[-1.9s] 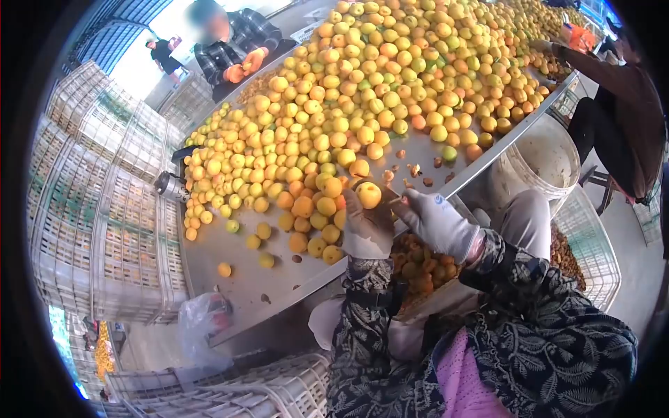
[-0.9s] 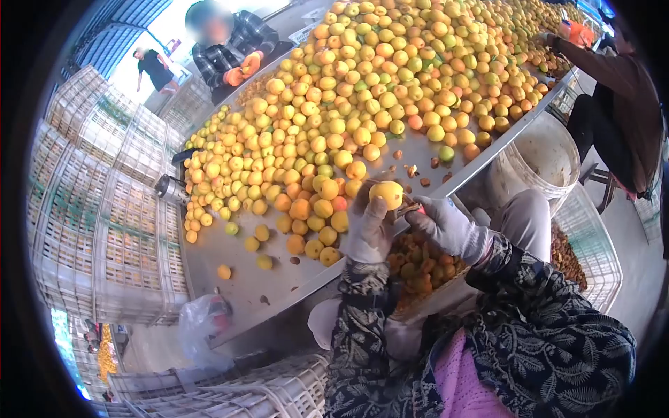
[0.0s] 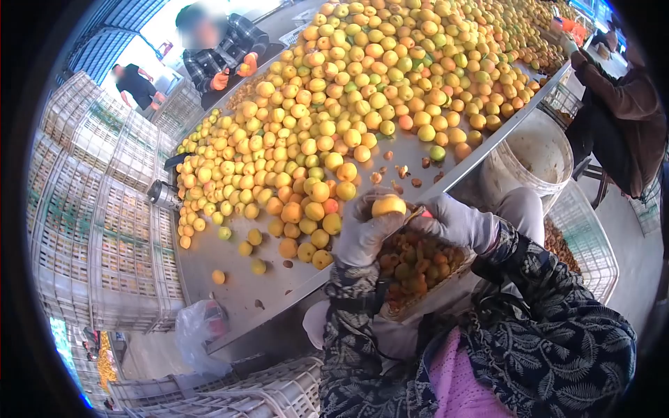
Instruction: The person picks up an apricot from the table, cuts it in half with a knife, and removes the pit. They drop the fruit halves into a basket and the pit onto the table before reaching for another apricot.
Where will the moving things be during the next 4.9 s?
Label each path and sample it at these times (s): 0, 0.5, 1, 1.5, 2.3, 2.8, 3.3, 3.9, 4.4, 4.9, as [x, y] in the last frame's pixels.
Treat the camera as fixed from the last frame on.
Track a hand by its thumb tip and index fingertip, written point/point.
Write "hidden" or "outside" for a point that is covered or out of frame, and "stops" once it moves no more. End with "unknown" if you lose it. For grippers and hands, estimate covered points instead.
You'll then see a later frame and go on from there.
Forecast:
red-handled curved knife: [415, 212] [417, 215] [425, 162] [403, 175] [429, 150] [380, 144] [407, 112] [350, 164] [340, 170] [367, 186]
orange-yellow apricot: [389, 208] [390, 207] [404, 197] [399, 205] [392, 215] hidden hidden hidden hidden hidden
pale yellow-green apricot: hidden hidden hidden hidden hidden hidden hidden hidden [337, 199] [358, 202]
left hand: [399, 216]/[395, 195] [403, 209]/[397, 194] [414, 197]/[401, 183] [402, 193]/[401, 189] [374, 200]/[399, 198] [379, 196]/[369, 187] [365, 188]/[367, 186] [390, 213]/[394, 218] [317, 207]/[324, 190] [346, 201]/[355, 188]
right hand: [415, 224]/[402, 211] [419, 221]/[411, 235] [422, 169]/[413, 181] [401, 187]/[410, 185] [409, 176]/[406, 184] [358, 170]/[361, 169] [383, 127]/[378, 127] [357, 188]/[360, 173] [347, 182]/[341, 206] [375, 200]/[375, 200]

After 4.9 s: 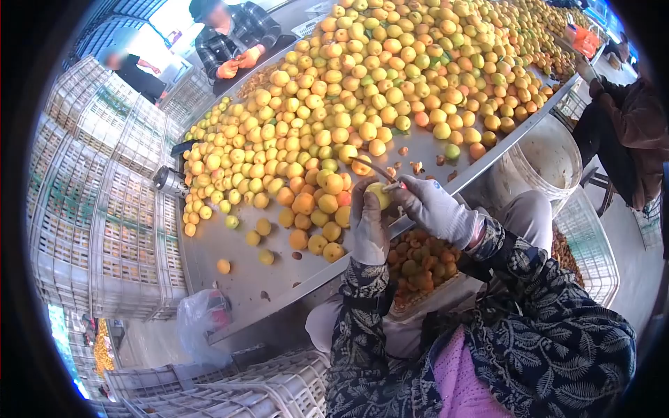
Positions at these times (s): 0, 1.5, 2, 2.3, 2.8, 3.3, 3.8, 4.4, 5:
red-handled curved knife: [388, 180] [408, 210] [418, 210] [419, 208] [431, 207] [440, 219] [437, 156] [386, 183] [443, 147]
pale yellow-green apricot: [377, 195] [382, 207] [392, 206] [395, 195] [405, 196] [412, 226] [424, 195] [419, 207] [413, 218]
left hand: [366, 193]/[374, 182] [388, 214]/[385, 182] [407, 221]/[400, 191] [403, 197]/[396, 179] [414, 206]/[401, 181] [431, 234]/[427, 214] [435, 197]/[422, 183] [388, 196]/[399, 193] [412, 205]/[426, 212]
right hand: [396, 194]/[394, 194] [414, 219]/[413, 213] [423, 218]/[418, 212] [419, 219]/[408, 215] [429, 221]/[417, 222] [440, 230]/[443, 235] [434, 170]/[423, 169] [394, 193]/[404, 192] [428, 170]/[425, 178]

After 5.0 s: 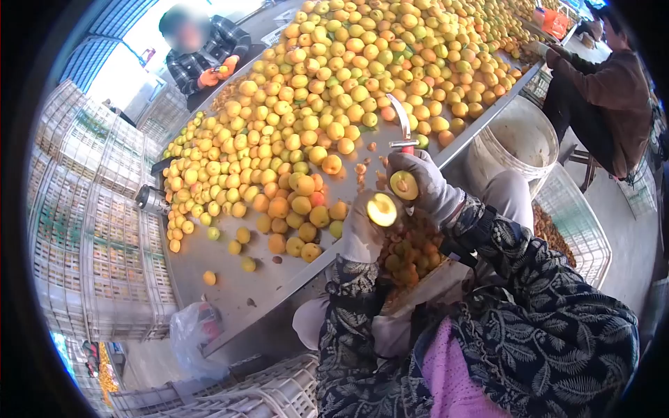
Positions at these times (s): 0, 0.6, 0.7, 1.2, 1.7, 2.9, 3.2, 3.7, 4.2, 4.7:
red-handled curved knife: [405, 136] [408, 123] [411, 109] [383, 128] [349, 144] [352, 132] [367, 148] [348, 175] [357, 169] [343, 196]
pale yellow-green apricot: [382, 209] [381, 208] [380, 204] [383, 212] hidden hidden [355, 198] [350, 193] [344, 189] [368, 240]
left hand: [378, 196]/[394, 201] [379, 195]/[377, 186] [381, 194]/[380, 187] [383, 195]/[376, 188] [364, 192]/[357, 184] [420, 150]/[409, 136] [342, 182]/[355, 177] [331, 185]/[346, 180] [323, 184]/[332, 176] [302, 195]/[321, 191]
right hand: [391, 161]/[389, 169] [387, 141]/[381, 149] [386, 125]/[380, 137] [360, 143]/[354, 145] [338, 159]/[337, 152] [348, 157]/[351, 160] [355, 166]/[358, 170] [353, 197]/[349, 178] [353, 190]/[353, 175] [363, 211]/[368, 194]

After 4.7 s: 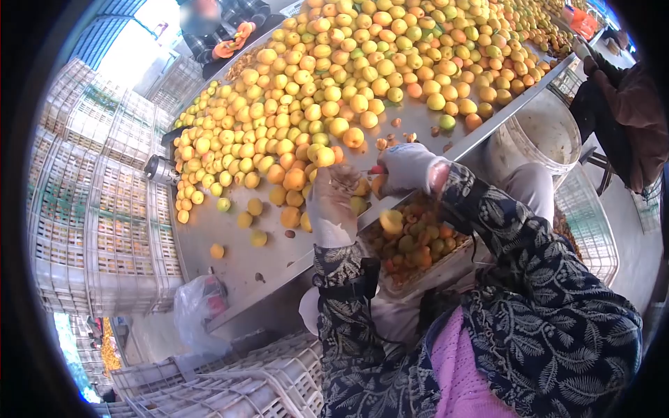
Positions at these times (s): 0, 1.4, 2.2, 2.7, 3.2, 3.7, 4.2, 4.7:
red-handled curved knife: [366, 171] [383, 156] [386, 165] [390, 167] [410, 177] [419, 183] [417, 189] [425, 182]
golden-yellow apricot: hidden [367, 170] [368, 160] [373, 160] [390, 166] [394, 173] [387, 185] [397, 175]
left hand: [324, 167]/[344, 164] [373, 167]/[370, 161] [344, 164]/[371, 144] [349, 166]/[371, 143] [391, 176]/[393, 150] [415, 192]/[405, 163] [406, 196]/[397, 174] [416, 182]/[405, 157]
right hand: [386, 189]/[391, 171] [385, 166]/[391, 176] [396, 183]/[394, 170] [397, 181]/[395, 176] [413, 191]/[403, 189] [421, 200]/[406, 192] [420, 201]/[410, 197] [429, 191]/[414, 203]

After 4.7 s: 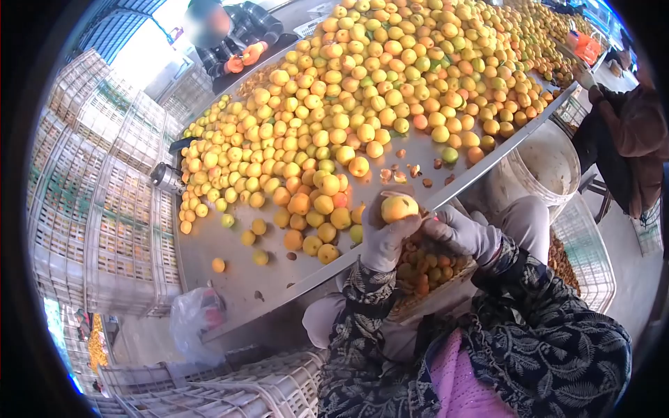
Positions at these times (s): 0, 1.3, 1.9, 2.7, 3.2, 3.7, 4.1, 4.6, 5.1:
red-handled curved knife: [425, 216] [376, 180] [438, 146] [441, 136] [390, 161] [385, 145] [430, 109] [423, 147] [320, 170]
golden-yellow apricot: [399, 209] hidden [396, 213] [411, 215] [399, 209] [387, 203] [378, 198] [408, 228] hidden
left hand: [417, 216]/[408, 192] [379, 202]/[385, 193] [384, 199]/[398, 198] [403, 198]/[414, 196] [384, 196]/[397, 192] [379, 202]/[385, 200] [367, 188]/[377, 186] [397, 198]/[400, 205] [298, 208]/[307, 203]
right hand: [429, 226]/[414, 236] [382, 188]/[394, 189] [423, 164]/[419, 181] [412, 146]/[405, 161] [371, 176]/[369, 174] [363, 172]/[366, 181] [408, 123]/[402, 139] [408, 161]/[407, 166] [326, 198]/[329, 180]

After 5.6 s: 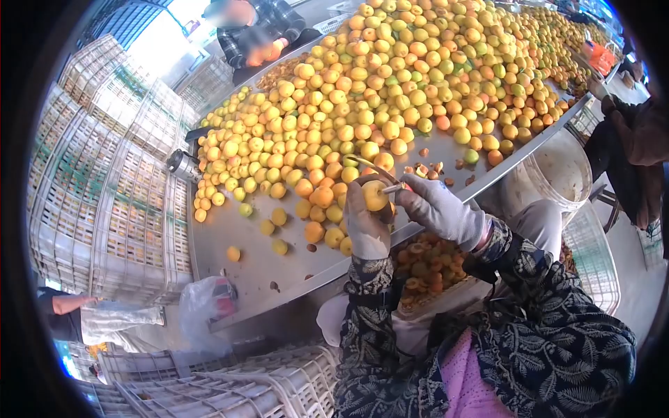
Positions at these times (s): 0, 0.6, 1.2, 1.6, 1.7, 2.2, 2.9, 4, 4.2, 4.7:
red-handled curved knife: [391, 182] [396, 175] [419, 167] [410, 191] [409, 190] [422, 200] [445, 207] [452, 208] [458, 206] [459, 209]
orange-yellow apricot: [374, 195] [383, 191] [383, 181] [392, 179] [396, 181] [404, 189] [422, 198] [428, 197] [434, 193] [434, 210]
left hand: [349, 184]/[374, 179] [369, 183]/[378, 176] [376, 183]/[378, 166] [378, 183]/[402, 168] [385, 183]/[403, 170] [413, 200]/[402, 171] [427, 205]/[424, 184] [442, 210]/[436, 190] [447, 204]/[440, 185] [438, 214]/[437, 193]
right hand: [399, 198]/[393, 192] [399, 187]/[401, 193] [425, 187]/[430, 177] [417, 209]/[422, 197] [416, 208]/[421, 196] [426, 214]/[424, 208] [449, 218]/[439, 212] [453, 218]/[438, 215] [457, 218]/[439, 223] [462, 218]/[450, 224]

